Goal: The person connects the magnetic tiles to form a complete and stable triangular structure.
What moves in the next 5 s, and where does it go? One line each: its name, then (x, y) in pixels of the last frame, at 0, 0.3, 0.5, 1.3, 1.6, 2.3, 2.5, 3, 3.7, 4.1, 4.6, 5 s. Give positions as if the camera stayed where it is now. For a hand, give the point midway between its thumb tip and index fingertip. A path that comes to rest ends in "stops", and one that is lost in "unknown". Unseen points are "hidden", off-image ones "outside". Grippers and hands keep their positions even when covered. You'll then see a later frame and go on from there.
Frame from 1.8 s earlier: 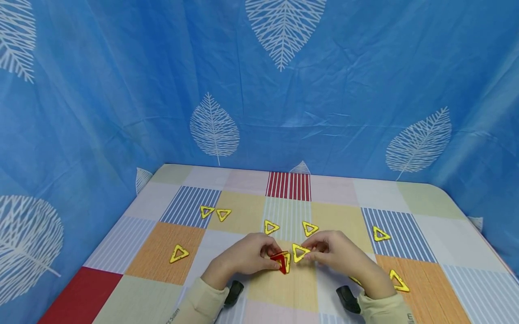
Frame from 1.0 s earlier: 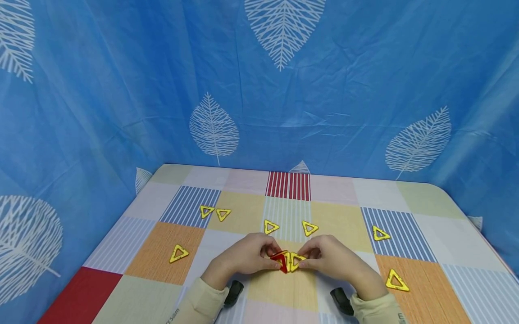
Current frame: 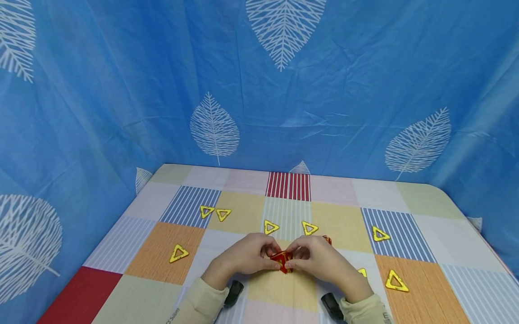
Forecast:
red and yellow magnetic tile pyramid: (282, 260) (282, 259) (283, 259) (298, 253) (311, 250) (325, 247) (328, 245) (332, 241) (333, 236) stops
red and yellow magnetic tile pyramid: (327, 240) (327, 240) (327, 240) hidden hidden hidden hidden (348, 238) (350, 233) (353, 234) (357, 234) (357, 234)
yellow triangular magnetic tile: (270, 227) (270, 227) (270, 227) (270, 227) (270, 227) (270, 227) (270, 227) (270, 229) (284, 263) stops
left hand: (282, 264) (282, 263) (282, 264) (281, 261) (280, 260) (269, 228) (270, 228) (270, 231) (284, 265) stops
right hand: (286, 262) (285, 261) (283, 262) (300, 256) (313, 253) (327, 249) (330, 247) (335, 241) (335, 231) (327, 228) (320, 229) (314, 228)

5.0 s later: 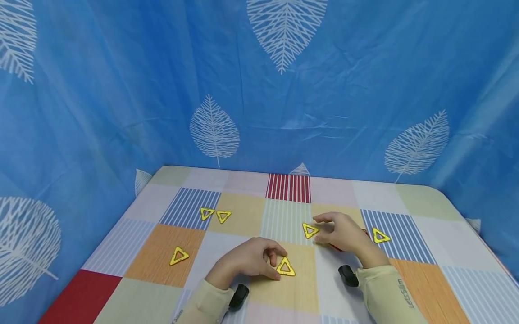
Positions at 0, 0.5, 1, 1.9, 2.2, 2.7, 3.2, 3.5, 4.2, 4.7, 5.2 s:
yellow triangular magnetic tile: (310, 230) (309, 230) (309, 229) (301, 258) (297, 263) stops
yellow triangular magnetic tile: (178, 257) (178, 257) (178, 257) (178, 257) (178, 257) (178, 257) (178, 257) (178, 257) (178, 257) (181, 256) (187, 250)
left hand: (286, 269) (286, 269) (285, 269) (286, 268) (286, 268) (286, 267) (285, 268) (276, 255) (188, 244) (180, 255) (186, 251)
right hand: (315, 230) (314, 233) (314, 233) (303, 257) (298, 263) (293, 266) stops

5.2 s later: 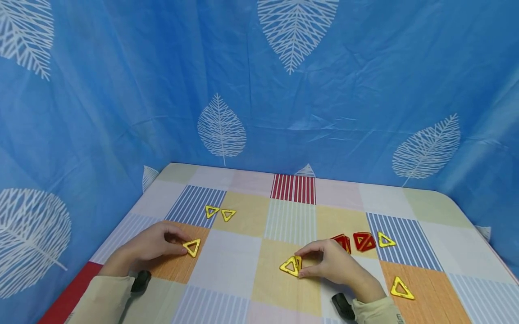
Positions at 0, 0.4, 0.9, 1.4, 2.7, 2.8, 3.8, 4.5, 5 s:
yellow triangular magnetic tile: (192, 248) (202, 241) (219, 240) (257, 246) (288, 259) (288, 259) (286, 258) hidden hidden
left hand: (191, 248) (202, 239) (222, 242) (264, 245) (294, 262) (294, 262) (290, 264) stops
right hand: (297, 267) (297, 266) (297, 266) (297, 267) (297, 266) (296, 266) (298, 266) (335, 265) (369, 278)

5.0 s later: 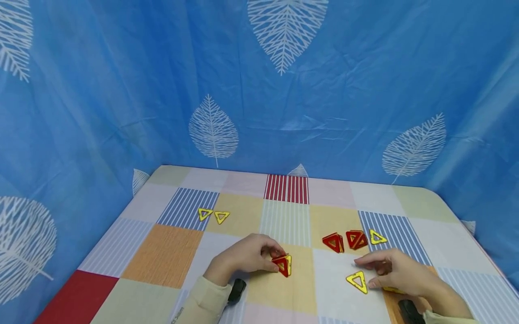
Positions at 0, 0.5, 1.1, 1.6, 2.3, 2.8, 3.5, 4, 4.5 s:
yellow triangular magnetic tile: (284, 265) (284, 265) (284, 265) (284, 265) (283, 265) (283, 265) (291, 247) (297, 238) (300, 236)
yellow triangular magnetic tile: (358, 282) (355, 281) (335, 271) (311, 267) (293, 265) (290, 264) hidden hidden hidden
left hand: (284, 265) (284, 265) (284, 265) (285, 265) (284, 265) (284, 265) (267, 242) (210, 208) (204, 212)
right hand: (362, 276) (361, 282) (342, 275) (315, 270) (296, 267) (289, 264) (293, 248) (300, 240) (304, 238)

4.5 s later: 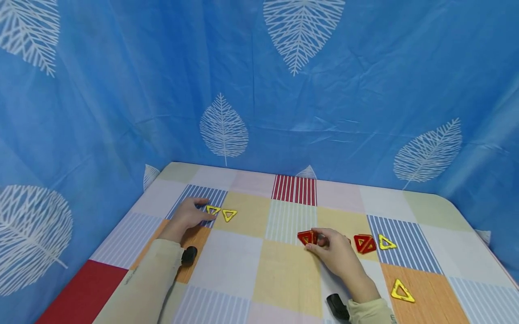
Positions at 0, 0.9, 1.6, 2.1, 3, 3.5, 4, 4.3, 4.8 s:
yellow triangular magnetic tile: (212, 211) (225, 207) (276, 248) (284, 268) (283, 265) stops
left hand: (212, 210) (226, 208) (278, 249) (287, 271) (284, 263) (251, 226) (228, 213) (228, 215) (231, 220)
right hand: (311, 239) (311, 240) (311, 240) (311, 239) (296, 251) (283, 266) stops

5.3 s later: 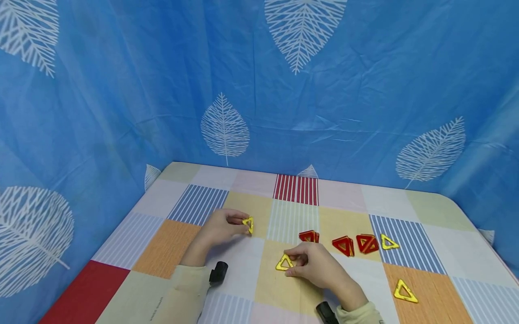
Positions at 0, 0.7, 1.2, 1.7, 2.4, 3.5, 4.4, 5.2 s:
yellow triangular magnetic tile: (248, 225) (274, 253) (277, 256) stops
left hand: (250, 223) (278, 253) (282, 259) stops
right hand: (285, 265) (286, 263) (285, 264) (286, 266) (309, 248) (395, 244) (396, 245) (396, 233)

